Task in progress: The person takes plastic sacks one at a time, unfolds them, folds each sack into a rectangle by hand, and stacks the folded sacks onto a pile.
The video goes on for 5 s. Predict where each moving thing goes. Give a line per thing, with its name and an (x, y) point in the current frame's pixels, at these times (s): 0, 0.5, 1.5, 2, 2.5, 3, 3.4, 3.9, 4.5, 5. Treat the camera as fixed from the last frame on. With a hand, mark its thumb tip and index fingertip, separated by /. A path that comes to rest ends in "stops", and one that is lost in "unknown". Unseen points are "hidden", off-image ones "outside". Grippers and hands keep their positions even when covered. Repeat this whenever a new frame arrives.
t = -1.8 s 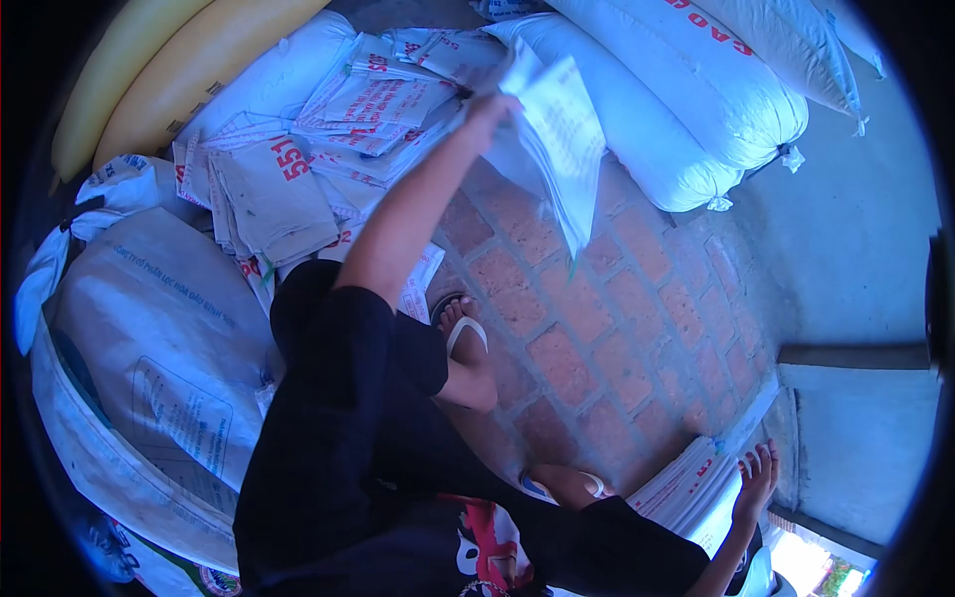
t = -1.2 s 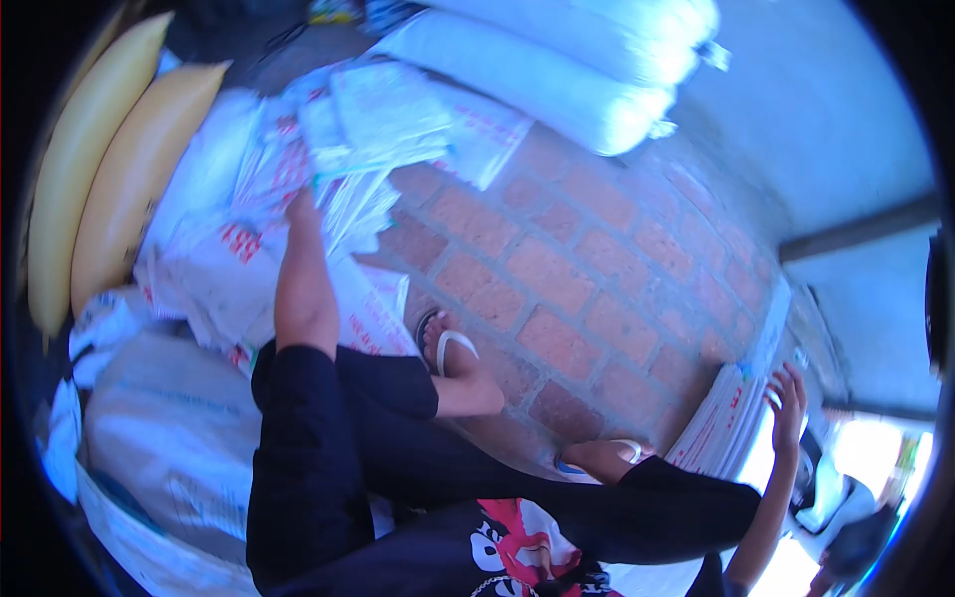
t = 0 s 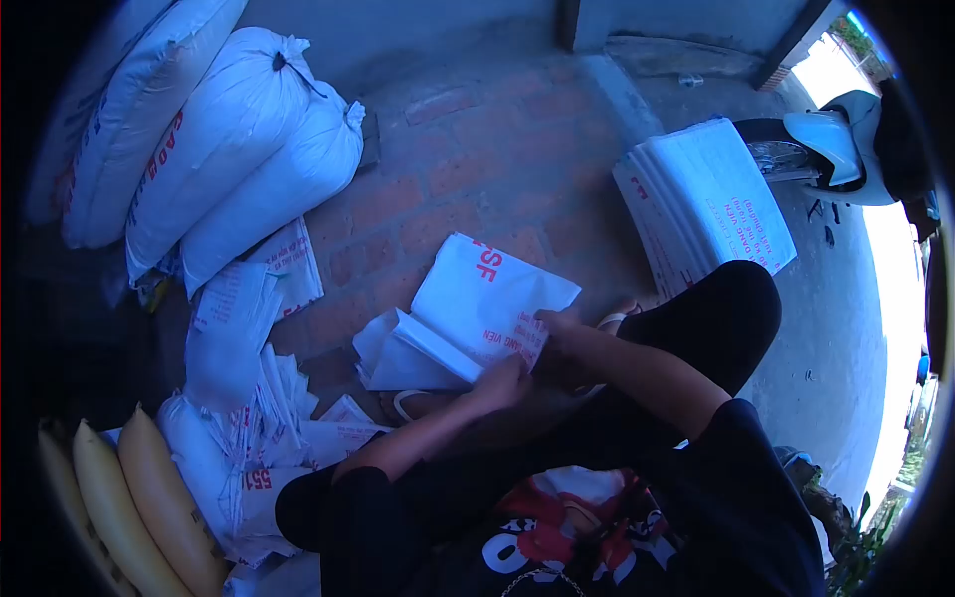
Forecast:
white woven sack with red 552 print: (475, 310) (476, 308) (451, 300) (501, 264) (505, 247) (511, 245) (515, 249) (483, 193) (407, 254) (397, 282)
left hand: (527, 380)/(520, 366) (417, 340)/(395, 315) (531, 354)/(531, 312) (452, 349)/(447, 337) (501, 280)/(528, 287) (525, 309)/(518, 298) (528, 304)/(519, 302) (216, 242)/(228, 238) (184, 358)/(192, 354) (198, 392)/(206, 387)
right hand: (532, 313)/(547, 315) (568, 293)/(600, 293) (533, 279)/(550, 251) (611, 189)/(604, 196) (544, 302)/(553, 298) (559, 297)/(561, 286) (546, 315)/(543, 308) (673, 69)/(656, 79) (653, 72)/(655, 91) (666, 79)/(654, 90)

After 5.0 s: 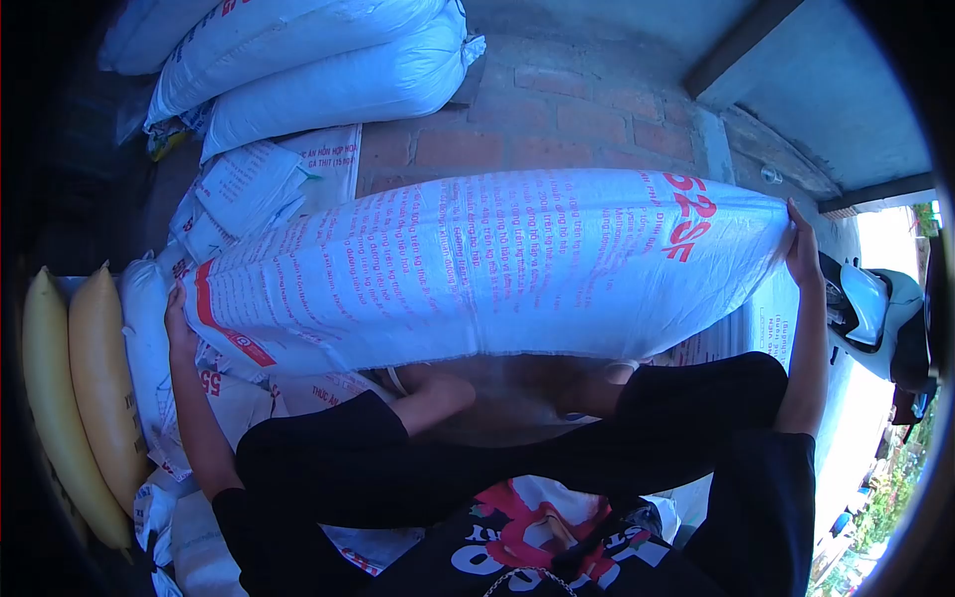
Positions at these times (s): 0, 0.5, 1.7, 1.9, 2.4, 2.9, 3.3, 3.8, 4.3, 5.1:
white woven sack with red 552 print: (485, 266) (493, 238) (471, 241) (467, 239) (467, 240) (510, 224) (519, 227) (504, 223) (503, 230) (507, 231)
left hand: (177, 280)/(186, 275) (158, 267)/(169, 261) (311, 322)/(314, 320) (346, 316)/(338, 319) (338, 308)/(323, 302) (423, 327)/(417, 309) (387, 322)/(373, 319) (350, 301)/(342, 295) (351, 310)/(326, 308) (447, 310)/(436, 304)
right hand: (792, 200)/(776, 200) (794, 195)/(778, 196) (557, 251)/(559, 218) (496, 302)/(489, 271) (501, 300)/(490, 274) (461, 293)/(465, 297) (470, 314)/(487, 306) (519, 275)/(533, 283) (579, 264)/(596, 278) (628, 251)/(634, 241)

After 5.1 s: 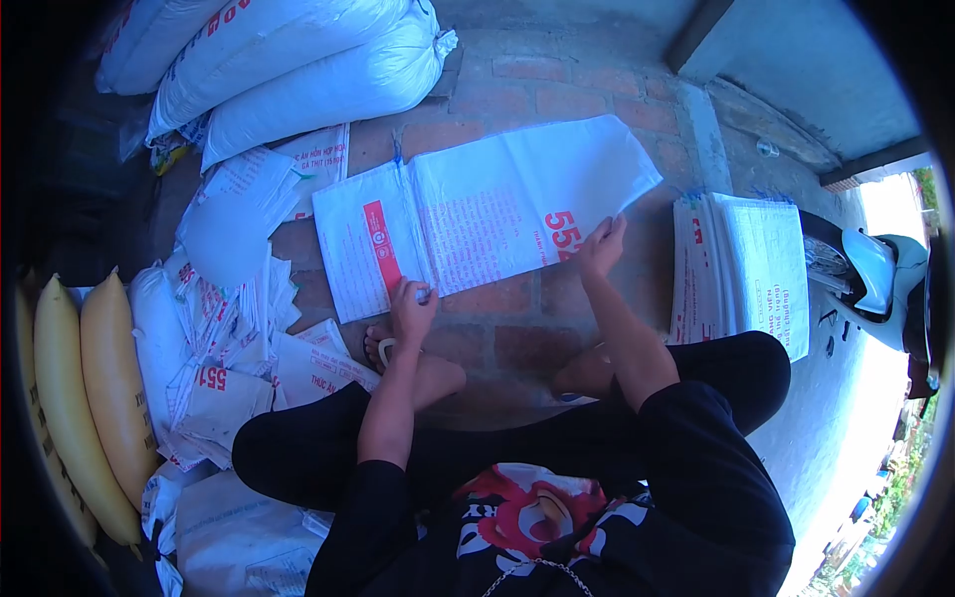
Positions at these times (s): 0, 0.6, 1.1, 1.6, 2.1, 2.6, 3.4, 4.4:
white woven sack with red 552 print: (485, 209) (432, 222) (430, 224) (431, 223) (431, 218) (437, 213) (481, 209) (480, 203)
left hand: (434, 291)/(423, 286) (432, 294)/(423, 289) (375, 285)/(363, 282) (354, 316)/(335, 316) (324, 298)/(327, 297) (328, 238)/(326, 230) (459, 281)/(440, 258) (467, 225)/(435, 197)
right hand: (608, 220)/(615, 210) (510, 276)/(494, 255) (485, 293)/(473, 262) (477, 308)/(460, 282) (470, 306)/(457, 279) (462, 257)/(459, 255) (535, 230)/(536, 227) (511, 229)/(524, 196)

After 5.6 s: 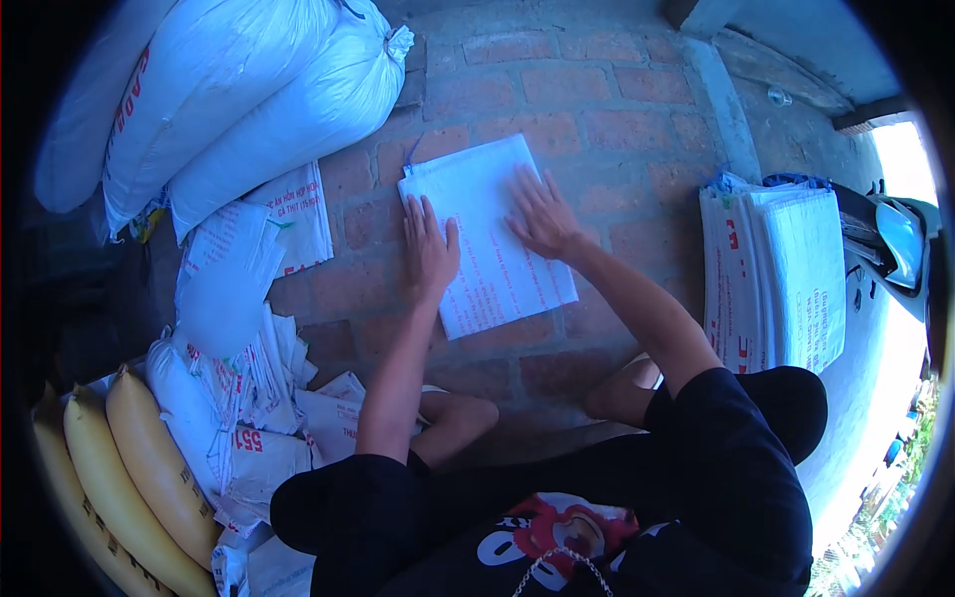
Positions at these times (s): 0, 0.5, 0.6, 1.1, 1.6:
white woven sack with red 552 print: (486, 234) (483, 241) (486, 241) (526, 246) (840, 207)
left hand: (454, 223)/(423, 198) (459, 302)/(424, 284) (452, 295)/(424, 282) (508, 300)/(515, 283) (606, 338)/(615, 318)
right hand: (508, 221)/(511, 178) (545, 296)/(552, 256) (540, 319)/(553, 292) (567, 280)/(557, 274) (899, 253)/(894, 225)

